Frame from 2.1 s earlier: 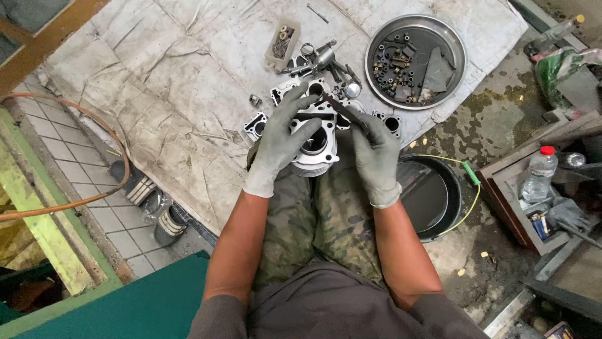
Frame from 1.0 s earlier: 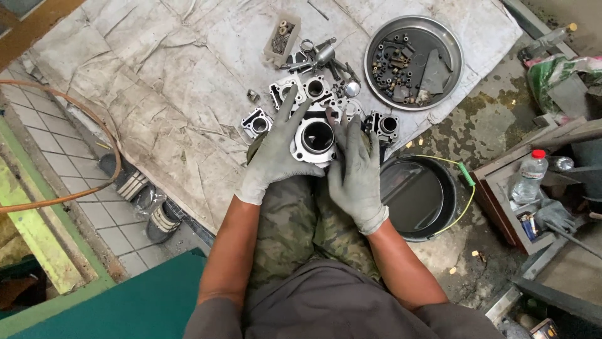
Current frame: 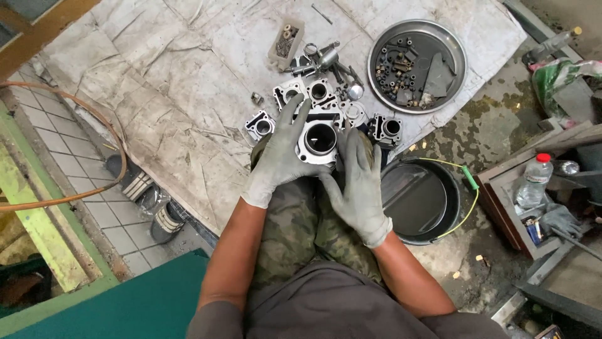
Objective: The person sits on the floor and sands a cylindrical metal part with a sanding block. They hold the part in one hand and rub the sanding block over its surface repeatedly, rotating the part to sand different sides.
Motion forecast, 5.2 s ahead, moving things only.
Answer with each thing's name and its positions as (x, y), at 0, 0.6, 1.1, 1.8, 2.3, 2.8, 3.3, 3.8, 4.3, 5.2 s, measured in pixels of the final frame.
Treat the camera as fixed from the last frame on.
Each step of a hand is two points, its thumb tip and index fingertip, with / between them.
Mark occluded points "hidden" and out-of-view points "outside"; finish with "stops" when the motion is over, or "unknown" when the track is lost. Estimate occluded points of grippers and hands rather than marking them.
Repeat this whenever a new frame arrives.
finned metal engine cylinder: (319, 141) (320, 138) (321, 136) (318, 138) (319, 140) (321, 139) (321, 135) (325, 132) (329, 161) (319, 162)
reddish-brown sandpaper piece: (340, 141) (339, 108) (341, 107) (341, 139) (342, 138) (352, 148) (360, 144) (373, 144) (351, 103) (321, 102)
left hand: (330, 174)/(309, 101) (327, 172)/(311, 100) (329, 171)/(311, 100) (328, 172)/(309, 100) (327, 172)/(308, 102) (332, 176)/(316, 103) (331, 171)/(320, 139) (343, 149)/(324, 127) (333, 151)/(320, 149) (316, 163)/(296, 165)
right hand: (320, 178)/(347, 131) (314, 145)/(343, 105) (318, 143)/(345, 100) (319, 171)/(348, 128) (318, 166)/(343, 121) (360, 165)/(374, 129) (374, 155)/(381, 130) (389, 155)/(399, 130) (369, 116)/(381, 89) (340, 106)/(342, 83)

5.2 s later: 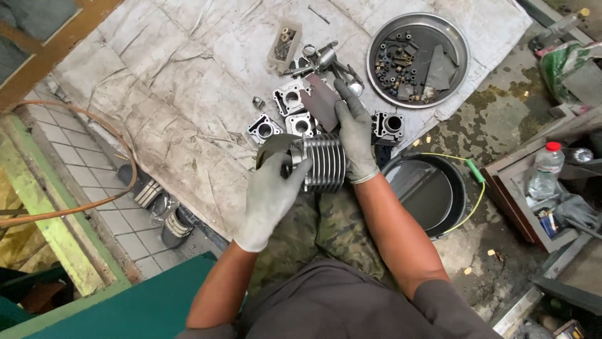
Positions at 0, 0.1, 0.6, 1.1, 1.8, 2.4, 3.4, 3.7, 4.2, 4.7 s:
finned metal engine cylinder: (320, 163) (324, 164) (323, 161) (314, 162) (314, 160) (299, 154) (296, 156) (296, 158) (291, 158) (291, 155)
reddish-brown sandpaper piece: (322, 103) (326, 102) (329, 96) (316, 149) (318, 152) (302, 148) (287, 149) (288, 151) (282, 149) (290, 167)
left hand: (314, 164)/(297, 167) (313, 168)/(289, 152) (340, 194)/(303, 126) (336, 188)/(306, 127) (331, 192)/(286, 119) (312, 189)/(265, 120) (301, 183)/(291, 142) (299, 184)/(288, 140) (293, 185)/(286, 143) (303, 198)/(296, 165)
right hand: (340, 106)/(341, 83) (346, 108)/(347, 87) (348, 98)/(349, 74) (321, 167)/(326, 138) (324, 157)/(345, 121) (304, 159)/(322, 121) (323, 134)/(302, 114) (310, 152)/(308, 127) (294, 160)/(299, 123) (285, 154)/(291, 130)

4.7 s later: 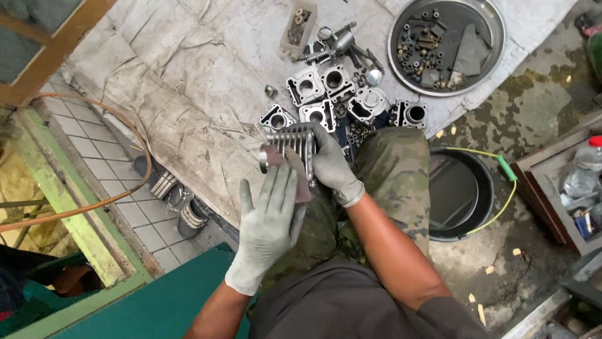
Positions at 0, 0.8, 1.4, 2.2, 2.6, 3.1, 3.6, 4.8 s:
reddish-brown sandpaper piece: (288, 172) (295, 139) (279, 150) (277, 157) (282, 145) (279, 142) (283, 140) (275, 154)
left hand: (303, 204)/(295, 171) (333, 186)/(302, 121) (328, 190)/(301, 146) (323, 201)/(293, 152) (330, 195)/(301, 134) (327, 194)/(298, 133) (331, 193)/(307, 135) (312, 192)/(287, 161)
right hand: (285, 155)/(291, 129) (284, 152)/(286, 140) (295, 159)/(299, 137) (288, 157)/(295, 123) (295, 147)/(291, 127) (300, 132)/(293, 126) (299, 127)/(291, 124) (280, 145)/(283, 129)

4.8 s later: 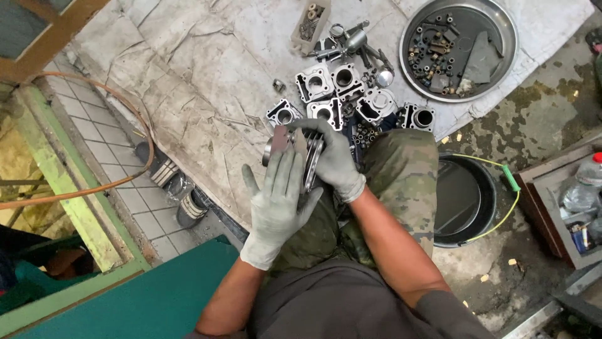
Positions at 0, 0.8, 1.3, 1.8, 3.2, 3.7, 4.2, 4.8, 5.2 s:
reddish-brown sandpaper piece: (288, 147) (298, 128) (310, 128) (299, 140) (292, 159) (292, 158) (296, 139) (289, 153) (293, 155)
left hand: (322, 187)/(300, 154) (334, 184)/(313, 130) (338, 200)/(329, 137) (335, 202)/(315, 142) (330, 213)/(305, 170) (331, 210)/(305, 167) (321, 205)/(307, 145) (315, 226)/(300, 166) (317, 228)/(303, 169)
right hand: (292, 138)/(296, 122) (299, 132)/(304, 120) (319, 116)/(312, 114) (300, 136)/(304, 129) (293, 148)/(297, 124) (289, 148)/(297, 125) (331, 173)/(325, 159) (300, 202)/(311, 180) (303, 206)/(309, 185)

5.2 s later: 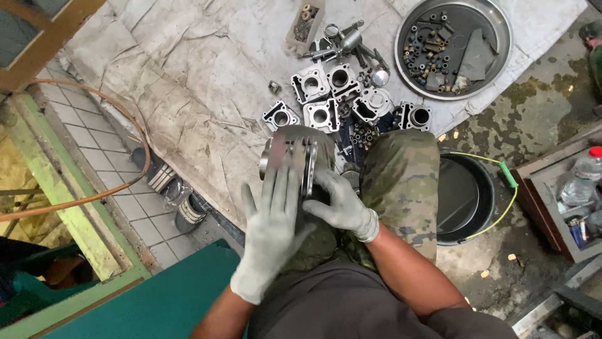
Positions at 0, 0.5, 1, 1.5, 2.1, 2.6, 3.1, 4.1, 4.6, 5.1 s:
reddish-brown sandpaper piece: (286, 157) (283, 156) (285, 161) (289, 155) (290, 138) (291, 148) (293, 142) (293, 161) (289, 155) (287, 152)
left hand: (312, 230)/(296, 172) (318, 223)/(295, 173) (321, 219)/(296, 174) (326, 213)/(300, 168) (310, 197)/(297, 150) (304, 197)/(299, 159) (305, 197)/(302, 152) (311, 208)/(301, 170) (296, 193)/(302, 160) (307, 190)/(301, 156)
right hand: (297, 209)/(303, 187) (318, 179)/(298, 175) (314, 175)/(310, 187) (317, 166)/(309, 182) (321, 170)/(313, 179) (303, 176)/(321, 127) (316, 170)/(318, 122) (308, 156)/(313, 122) (327, 152)/(312, 121) (311, 153)/(308, 122)

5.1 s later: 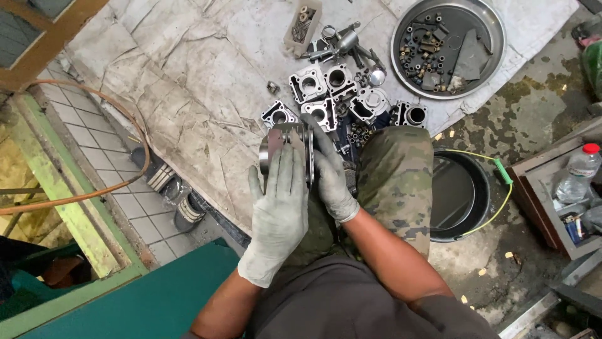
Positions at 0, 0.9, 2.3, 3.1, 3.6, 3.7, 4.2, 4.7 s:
reddish-brown sandpaper piece: (285, 148) (289, 149) (296, 135) (301, 142) (297, 140) (294, 126) (302, 120) (288, 119)
left hand: (305, 186)/(298, 152) (330, 203)/(309, 154) (340, 199)/(315, 134) (342, 208)/(317, 148) (339, 207)/(313, 147) (339, 186)/(308, 122) (350, 187)/(317, 121) (328, 182)/(299, 114)
right hand: (308, 149)/(305, 119) (298, 147)/(305, 114) (304, 149)/(309, 118) (302, 147)/(313, 112) (303, 148)/(311, 115) (304, 150)/(311, 117) (307, 141)/(315, 109) (301, 150)/(306, 119)

